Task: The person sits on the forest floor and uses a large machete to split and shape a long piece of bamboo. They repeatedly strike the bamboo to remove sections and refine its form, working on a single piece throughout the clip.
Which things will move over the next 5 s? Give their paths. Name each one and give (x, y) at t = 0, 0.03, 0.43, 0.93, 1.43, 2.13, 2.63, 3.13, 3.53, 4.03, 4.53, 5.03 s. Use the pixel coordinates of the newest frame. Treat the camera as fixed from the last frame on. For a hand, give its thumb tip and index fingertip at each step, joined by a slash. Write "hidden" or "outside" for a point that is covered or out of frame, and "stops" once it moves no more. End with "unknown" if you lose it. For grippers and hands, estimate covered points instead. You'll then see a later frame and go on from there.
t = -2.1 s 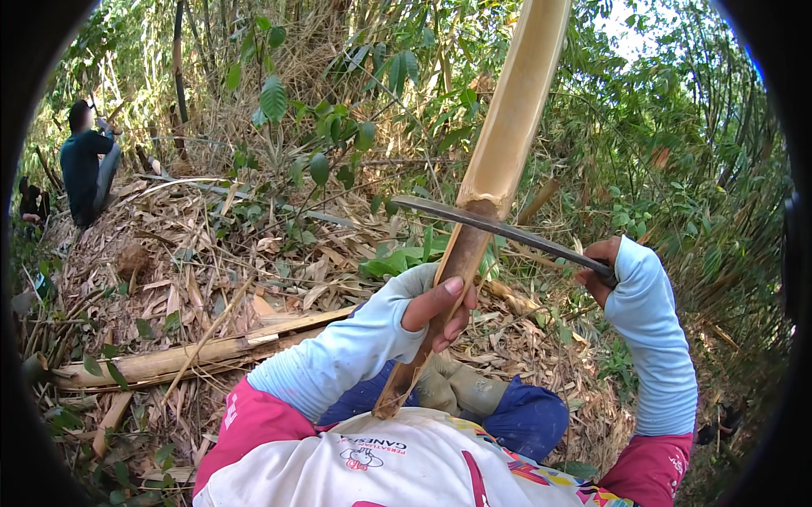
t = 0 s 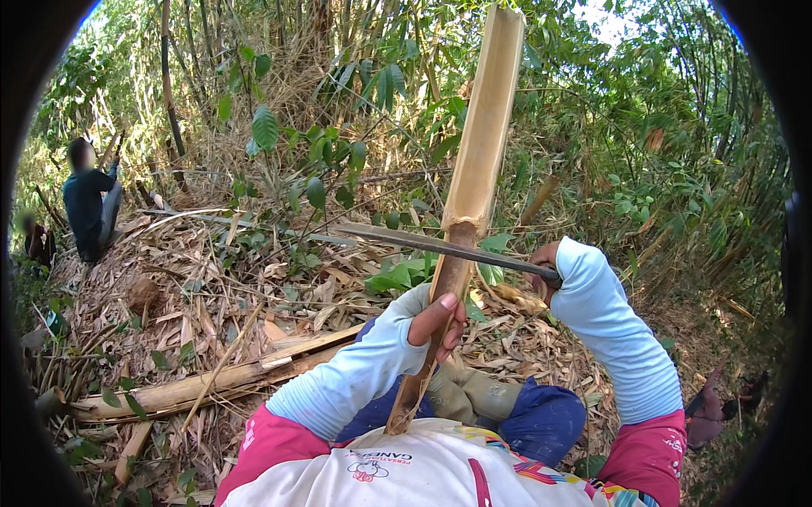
split bamboo piece: (463, 228) (462, 228) (464, 229) (471, 229) (473, 225) (472, 231) (435, 201) (432, 207) (418, 209) (415, 208) (432, 206) (444, 211)
machete: (457, 251) (456, 251) (475, 245) (460, 242) (565, 143) (551, 153) (552, 177) (548, 224) (547, 228) (411, 302) (384, 327) (384, 334)
thin curled bamboo shaving: (510, 308) (510, 308) (510, 308) (510, 308) (510, 308) (509, 323) (524, 335) hidden hidden hidden hidden hidden
left hand: (455, 294)/(460, 315) (454, 294)/(459, 315) (456, 297)/(459, 320) (466, 301)/(466, 321) (459, 296)/(465, 306) (456, 300)/(467, 312) (425, 272)/(444, 293) (412, 274)/(446, 268) (401, 337)/(423, 301) (420, 355)/(423, 343) (425, 348)/(431, 347) (427, 354)/(432, 352)
right hand: (534, 278)/(540, 269) (533, 277)/(539, 269) (546, 272)/(552, 265) (557, 270)/(552, 259) (516, 259)/(525, 240) (477, 259)/(487, 253) (494, 287)/(505, 281) (531, 292)/(540, 294) (520, 318)/(527, 302) (479, 333)/(481, 313) (466, 331)/(461, 313) (468, 328)/(468, 321)

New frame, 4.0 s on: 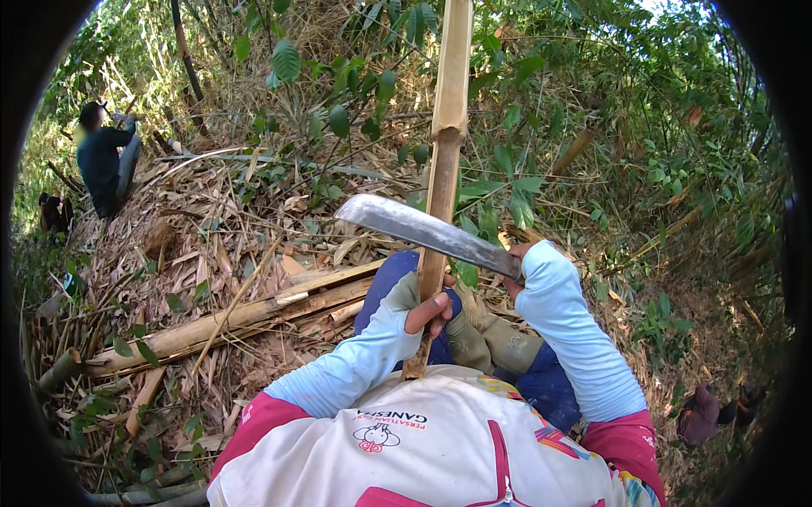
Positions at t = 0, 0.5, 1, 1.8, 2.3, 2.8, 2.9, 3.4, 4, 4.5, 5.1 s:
split bamboo piece: (448, 134) (467, 134) (479, 140) (491, 144) (503, 151) (511, 164) (506, 161) (513, 162) (512, 175) (520, 173) (515, 163)
machete: (438, 236) (407, 262) (407, 270) (408, 276) (427, 226) (430, 240) (418, 279) (435, 242) (434, 217) (444, 231) (582, 136)
short pale bamboo sliver: hidden hidden hidden hidden (519, 230) (519, 230) (519, 230) (519, 230) (519, 230) (519, 230) (534, 208)
left hand: (444, 296)/(448, 282) (450, 288)/(456, 287) (452, 295)/(457, 293) (456, 299)/(462, 298) (459, 307)/(466, 304) (461, 311)/(468, 307) (461, 309)/(466, 307) (464, 312)/(471, 307) (461, 316)/(464, 314) (466, 317)/(470, 315) (463, 307)/(471, 303)
right hand: (508, 277)/(513, 255) (495, 273)/(490, 254) (498, 271)/(498, 263) (504, 277)/(500, 263) (519, 245)/(522, 243) (519, 246)/(525, 246) (506, 268)/(513, 270) (517, 260)/(532, 249) (527, 254)/(539, 240) (543, 245)/(548, 236) (517, 224)/(541, 218)

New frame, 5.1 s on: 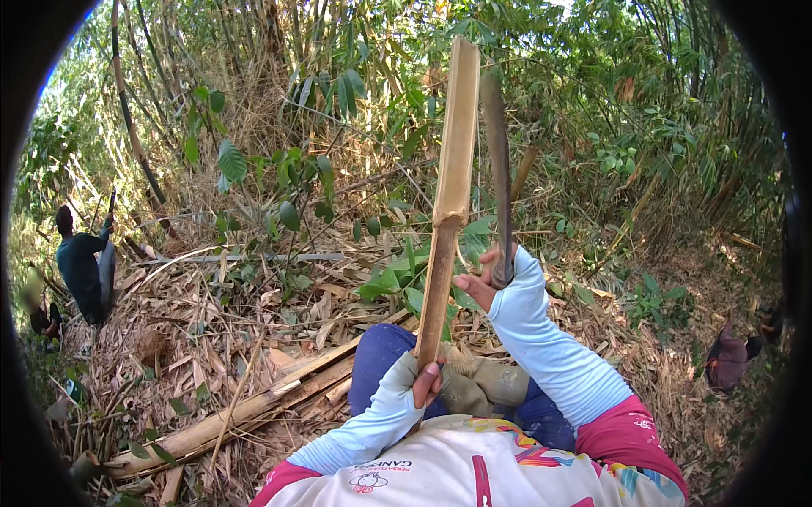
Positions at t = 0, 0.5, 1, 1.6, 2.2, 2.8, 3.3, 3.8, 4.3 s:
split bamboo piece: (449, 221) (444, 222) (453, 230) (415, 219) (399, 213) (399, 215) (405, 211) (417, 216) (410, 219)
machete: (500, 177) (544, 157) (546, 164) (538, 195) (458, 229) (431, 223) (430, 218) (442, 223) (391, 221)
short pale bamboo sliver: (467, 265) (485, 241) (500, 223) (449, 266) hidden hidden hidden hidden hidden
left hand: (435, 365)/(442, 359) (427, 361)/(438, 362) (432, 359)/(443, 368) (394, 363)/(434, 339) (394, 287)/(423, 297) (395, 289)/(422, 309) (400, 285)/(425, 307) (421, 295)/(437, 316) (414, 296)/(428, 313)
right hand: (459, 282)/(482, 267) (466, 251)/(481, 248) (484, 237)/(497, 233) (509, 290)/(516, 263) (545, 279)/(543, 253) (538, 257)/(529, 227) (548, 251)/(540, 220) (542, 243)/(539, 224) (501, 250)/(503, 234)

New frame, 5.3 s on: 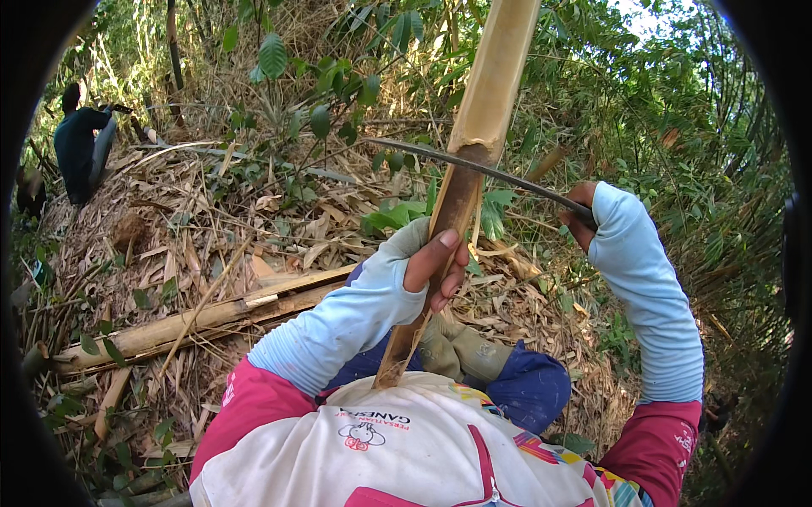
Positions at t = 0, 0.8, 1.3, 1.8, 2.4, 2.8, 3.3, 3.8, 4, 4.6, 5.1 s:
split bamboo piece: (473, 152) (464, 139) (458, 148) (457, 153) (458, 153) (477, 165) (396, 118) (374, 158) (378, 177) (409, 189) (412, 139)
machete: (485, 170) (625, 134) (532, 104) (514, 97) (540, 95) (560, 102) (559, 174) (525, 225) (511, 220) (430, 80) (528, 115)
narrow bamboo strip: (476, 234) (476, 234) (464, 225) (458, 211) (487, 208) (509, 216) hidden hidden hidden hidden hidden
left hand: (455, 233)/(457, 254) (448, 224)/(456, 238) (440, 235)/(447, 235) (437, 235)/(447, 223) (438, 232)/(447, 241) (452, 241)/(462, 251) (402, 201)/(419, 208) (387, 160)/(393, 145) (377, 176)/(401, 157) (378, 171)/(428, 165) (378, 116)/(429, 141)
right hand: (570, 219)/(577, 212) (568, 240)/(574, 231) (467, 234)/(489, 228) (456, 217)/(475, 210) (488, 212)/(505, 205) (508, 224)/(521, 209) (532, 253)/(547, 249) (501, 298)/(514, 295) (485, 297)/(500, 292) (427, 202)/(441, 171) (480, 216)/(495, 213)

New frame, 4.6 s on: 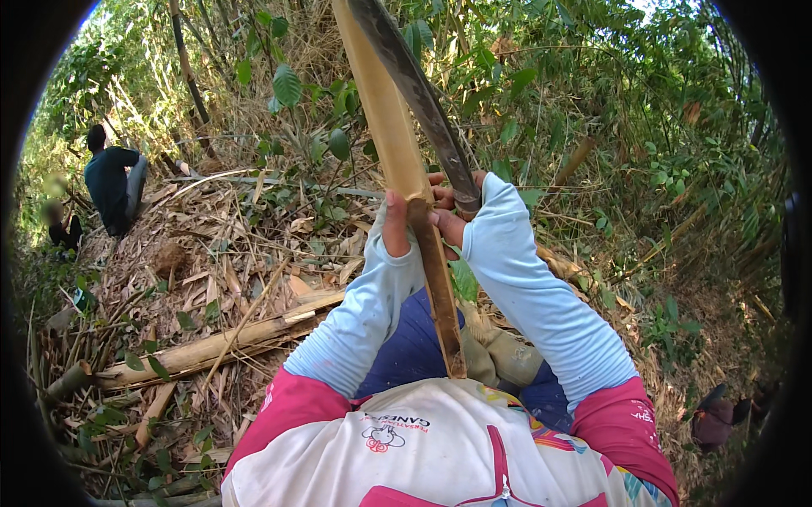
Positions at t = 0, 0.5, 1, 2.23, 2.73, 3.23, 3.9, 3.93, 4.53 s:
split bamboo piece: (416, 203) (413, 155) (458, 166) (568, 152) (560, 147) (558, 147) (561, 151) (559, 153) (532, 144)
machete: (419, 95) (524, 112) (557, 216) (444, 307) (440, 314) (438, 289) (459, 229) (456, 229) (446, 255)
left hand: (380, 190)/(435, 176) (375, 137)/(430, 154) (427, 204)/(476, 222) (525, 317)/(521, 309) (510, 328)/(507, 327) (502, 331)/(515, 314) (501, 335)/(510, 305) (501, 334)/(511, 304) (495, 328)/(500, 301)
right hand: (433, 214)/(444, 182) (489, 221)/(505, 217) (535, 314)/(545, 298) (558, 315)/(559, 297) (550, 304)/(554, 292) (558, 293)/(563, 287) (574, 266)/(575, 258) (572, 269)/(573, 260) (565, 261)/(565, 250)

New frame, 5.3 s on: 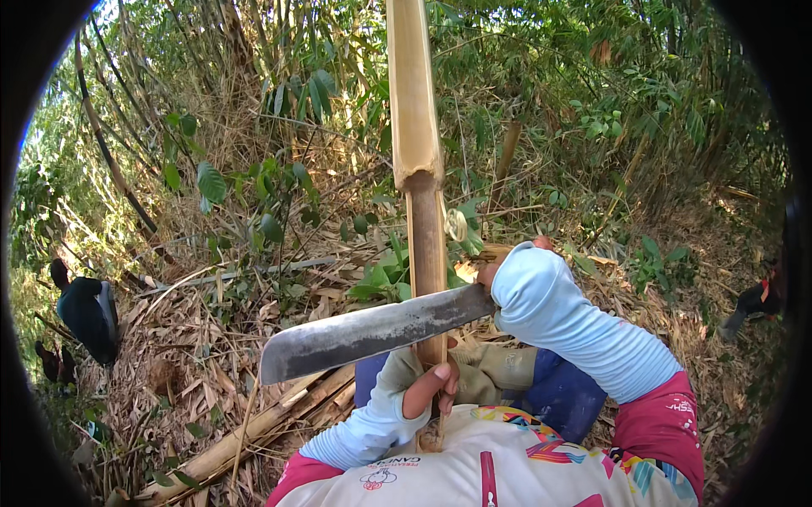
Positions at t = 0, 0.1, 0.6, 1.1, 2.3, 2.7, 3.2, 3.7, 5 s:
split bamboo piece: (420, 181) (418, 173) (399, 174) (402, 176) (395, 176) (402, 176) (428, 183) (401, 181) (387, 184)
machete: (384, 327) (385, 347) (373, 373) (377, 363) (374, 374) (379, 371) (371, 243) (371, 347) (347, 243)
left hand: (449, 366)/(449, 341) (452, 364)/(453, 346) (442, 364)/(441, 379) (449, 368)/(446, 371) (447, 374)/(439, 372) (452, 372)/(447, 369) (458, 370)/(454, 357) (446, 365)/(441, 362) (416, 361)/(421, 341)
right hand: (492, 291)/(491, 282) (488, 306)/(489, 295) (482, 326)/(485, 317) (478, 309)/(479, 297) (480, 329)/(482, 316) (480, 320)/(486, 309) (496, 225)/(488, 207) (478, 304)/(481, 297) (446, 231)/(459, 222)

